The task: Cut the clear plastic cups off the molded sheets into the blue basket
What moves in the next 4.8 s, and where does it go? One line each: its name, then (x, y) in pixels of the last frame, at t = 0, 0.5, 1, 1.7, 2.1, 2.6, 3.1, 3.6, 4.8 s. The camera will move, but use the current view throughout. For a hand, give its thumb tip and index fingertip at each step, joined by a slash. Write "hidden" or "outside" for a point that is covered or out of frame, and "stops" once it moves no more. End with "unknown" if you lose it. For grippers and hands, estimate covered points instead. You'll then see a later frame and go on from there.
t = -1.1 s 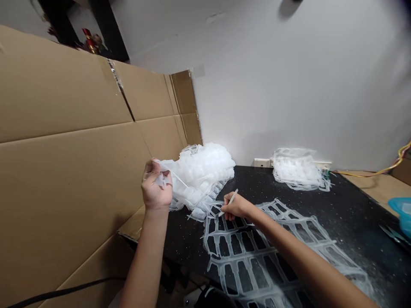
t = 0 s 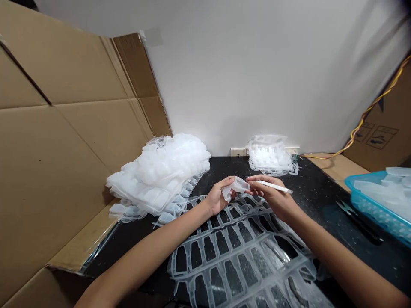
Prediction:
white craft knife: (273, 186) (275, 184) (279, 186) (266, 189) (266, 190) (256, 195) (252, 199) (243, 202) (251, 203)
small clear plastic cup: (240, 185) (243, 184) (248, 181) (243, 186) (242, 184) (236, 192) (230, 199) (224, 203) (241, 206)
small clear plastic cup: (227, 193) (230, 194) (230, 196) (231, 194) (223, 193) (224, 191) (224, 190) (224, 185) hidden
left hand: (235, 179)/(236, 180) (238, 182)/(240, 180) (238, 186)/(237, 184) (237, 184)/(236, 181) (232, 185)/(232, 179) (228, 175)/(228, 181) (214, 171)/(223, 175) (212, 168)/(224, 172) (233, 183)/(230, 180)
right hand: (248, 181)/(247, 180) (251, 179)/(250, 179) (254, 178)/(255, 178) (246, 186)/(248, 183) (245, 187)/(249, 184) (237, 196)/(241, 192) (232, 203)/(236, 197) (227, 210)/(230, 200) (248, 207)/(240, 201)

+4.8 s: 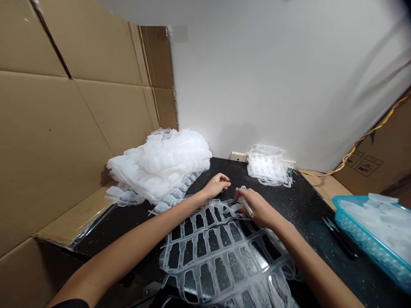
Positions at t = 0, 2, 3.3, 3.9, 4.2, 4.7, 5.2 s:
white craft knife: (246, 206) (390, 190) (285, 190) (279, 193) (295, 191) (299, 180) (308, 166)
empty plastic sheet lattice: (226, 255) (230, 247) (231, 247) (232, 250) (234, 246) (236, 241) (245, 215)
left hand: (232, 185)/(229, 182) (231, 190)/(234, 190) (233, 183)/(234, 185) (240, 191)/(239, 189) (226, 201)/(219, 200) (208, 188)/(210, 187) (211, 161)/(213, 161)
right hand: (242, 210)/(236, 203) (343, 171)/(326, 171) (259, 186)/(262, 192) (256, 188)/(261, 194) (272, 183)/(275, 187) (276, 179)/(284, 181) (286, 169)/(292, 173)

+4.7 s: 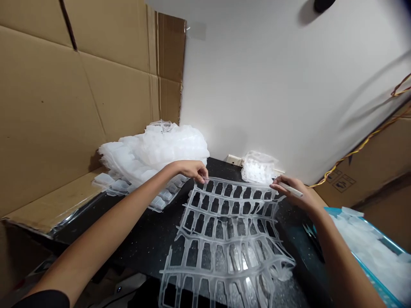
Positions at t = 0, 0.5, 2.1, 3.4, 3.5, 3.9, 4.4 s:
white craft knife: (290, 189) (298, 177) hidden (288, 164) (283, 162) (314, 184) outside
empty plastic sheet lattice: (228, 240) (237, 216) (276, 237) (267, 170) (265, 168) (262, 164) hidden
blue plastic basket: (369, 255) (369, 255) (369, 255) (369, 255) (369, 255) (369, 255) outside
left hand: (206, 186)/(207, 185) (210, 160)/(212, 160) (309, 197)/(299, 208) (264, 155)/(259, 153) (258, 151)/(254, 148) (277, 181)/(273, 178) (333, 210)/(328, 210)
right hand: (270, 185)/(276, 188) (279, 177)/(283, 181) unknown

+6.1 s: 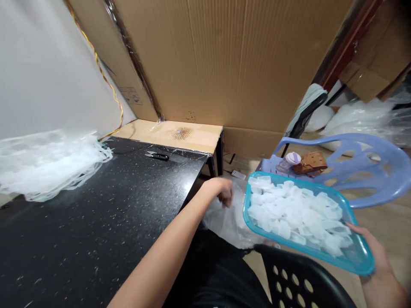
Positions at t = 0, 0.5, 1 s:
clear plastic bag: (226, 218) (224, 209) (215, 215)
left hand: (238, 194)/(233, 191) (236, 226)/(230, 216) (224, 173)/(224, 161)
right hand: (343, 224)/(345, 226) (337, 231)/(340, 232) unknown

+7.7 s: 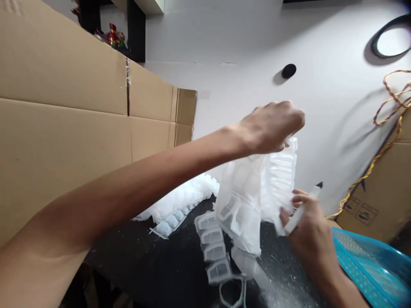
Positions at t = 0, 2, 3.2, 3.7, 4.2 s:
white craft knife: (299, 214) outside hidden hidden outside
molded sheet of clear cups: (250, 205) (245, 273) (252, 291) (250, 296) (242, 297)
left hand: (282, 140)/(287, 139) (332, 233)/(322, 243) (302, 302)/(293, 305) (297, 307)/outside (255, 243)/(255, 230)
right hand: (284, 206)/(292, 200) outside unknown

